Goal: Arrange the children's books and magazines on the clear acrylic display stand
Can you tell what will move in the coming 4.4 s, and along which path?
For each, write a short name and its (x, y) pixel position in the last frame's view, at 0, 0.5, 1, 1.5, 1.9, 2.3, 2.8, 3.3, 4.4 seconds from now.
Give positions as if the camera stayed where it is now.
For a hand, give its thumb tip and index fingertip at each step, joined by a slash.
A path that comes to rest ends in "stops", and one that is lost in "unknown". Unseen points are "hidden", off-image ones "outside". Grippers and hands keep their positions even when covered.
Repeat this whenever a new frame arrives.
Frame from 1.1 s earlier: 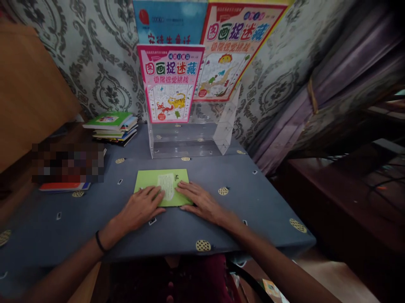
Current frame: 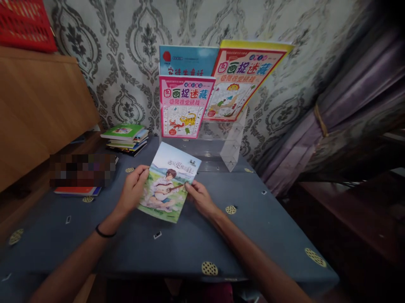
green paperback with guitar-playing boy cover: (169, 182) (174, 197) (173, 196) (171, 190) (170, 191) (165, 176) (164, 175) (165, 179) (168, 163)
left hand: (150, 171)/(154, 175) (162, 195)/(166, 185) (163, 191)/(160, 178) (154, 188)/(156, 184) (153, 198)/(153, 202) (147, 171)/(147, 175) (147, 176)/(148, 178) (151, 176)/(155, 177) (157, 156)/(158, 157)
right hand: (186, 183)/(179, 175) (181, 189)/(179, 189) (182, 191)/(178, 185) (186, 191)/(177, 185) (188, 196)/(179, 195) (180, 168)/(174, 170) (177, 164)/(171, 153) (190, 147)/(186, 142) unknown

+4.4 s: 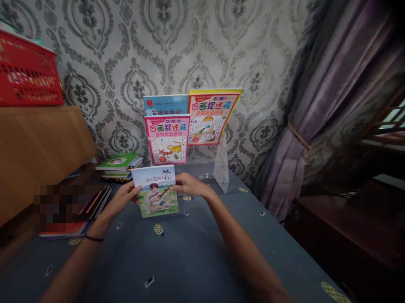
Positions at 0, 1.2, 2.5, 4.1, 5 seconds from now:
green paperback with guitar-playing boy cover: (156, 191) (169, 146) (166, 148) (171, 158) (168, 159)
left hand: (144, 186)/(147, 186) (152, 150)/(149, 152) unknown

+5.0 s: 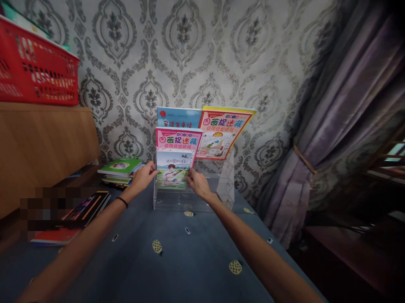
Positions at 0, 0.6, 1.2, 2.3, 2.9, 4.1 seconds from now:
left hand: (157, 171)/(154, 171) (156, 173)/(154, 172) (155, 174)/(153, 173) (160, 176)/(173, 174) (152, 168)/(166, 163) (152, 175)/(163, 172)

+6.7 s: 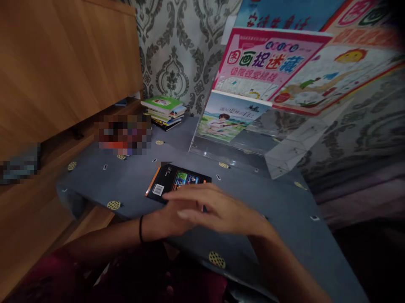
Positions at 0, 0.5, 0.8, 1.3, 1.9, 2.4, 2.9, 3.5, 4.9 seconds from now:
black and orange animal book with lion cover: hidden (183, 186) (180, 184) (172, 184) (177, 186) (177, 184) (182, 186) (185, 185) (171, 182)
right hand: (178, 211)/(161, 196) (175, 186)/(176, 171) (163, 186)/(163, 169) (185, 186)/(190, 170) (191, 186)/(192, 172) (189, 186)/(190, 173) (161, 223)/(167, 194) (191, 230)/(191, 204) (192, 205)/(184, 192)

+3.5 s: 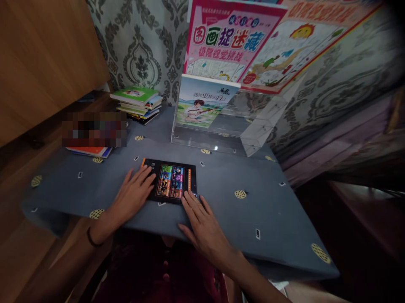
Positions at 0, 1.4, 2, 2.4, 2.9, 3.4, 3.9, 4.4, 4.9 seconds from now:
black and orange animal book with lion cover: (168, 181) (166, 178) (161, 182) (166, 181) (165, 179) (164, 177) (171, 156) (168, 177) (167, 177)
left hand: (151, 186)/(157, 176) (173, 198)/(169, 189) (172, 193)/(166, 194) (169, 195)/(168, 188) (171, 196)/(171, 186) (169, 193)/(170, 187) (148, 154)/(144, 170) (144, 168)/(146, 162) (149, 174)/(154, 162)
right hand: (183, 220)/(179, 196) (180, 197)/(171, 186) (141, 179)/(133, 171) (159, 172)/(152, 161) (194, 180)/(184, 171) (194, 194)/(187, 176) (199, 160)/(197, 153) (180, 161)/(181, 162) (137, 168)/(137, 158)

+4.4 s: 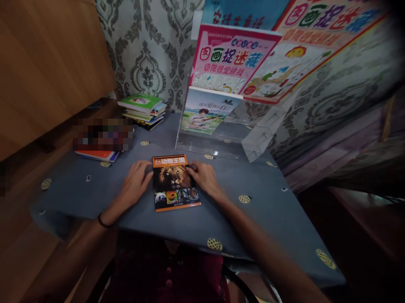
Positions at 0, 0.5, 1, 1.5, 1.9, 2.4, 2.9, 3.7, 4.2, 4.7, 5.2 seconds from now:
left hand: (151, 172)/(152, 166) (156, 178)/(160, 167) (157, 178)/(159, 171) (176, 160)/(182, 159) (176, 161)/(182, 158) (175, 160)/(182, 158) (175, 159)/(182, 158) (184, 167)/(187, 159) (183, 167)/(186, 159) (175, 159)/(181, 155) (169, 162)/(171, 156)
right hand: (185, 166)/(185, 166) (144, 172)/(144, 163) (177, 165)/(175, 158) (180, 166)/(176, 160) (186, 181)/(179, 173) (185, 208)/(178, 196) (168, 227)/(158, 208) (194, 218)/(187, 199) (189, 200)/(182, 189) (181, 166)/(176, 158) (179, 167)/(176, 157)

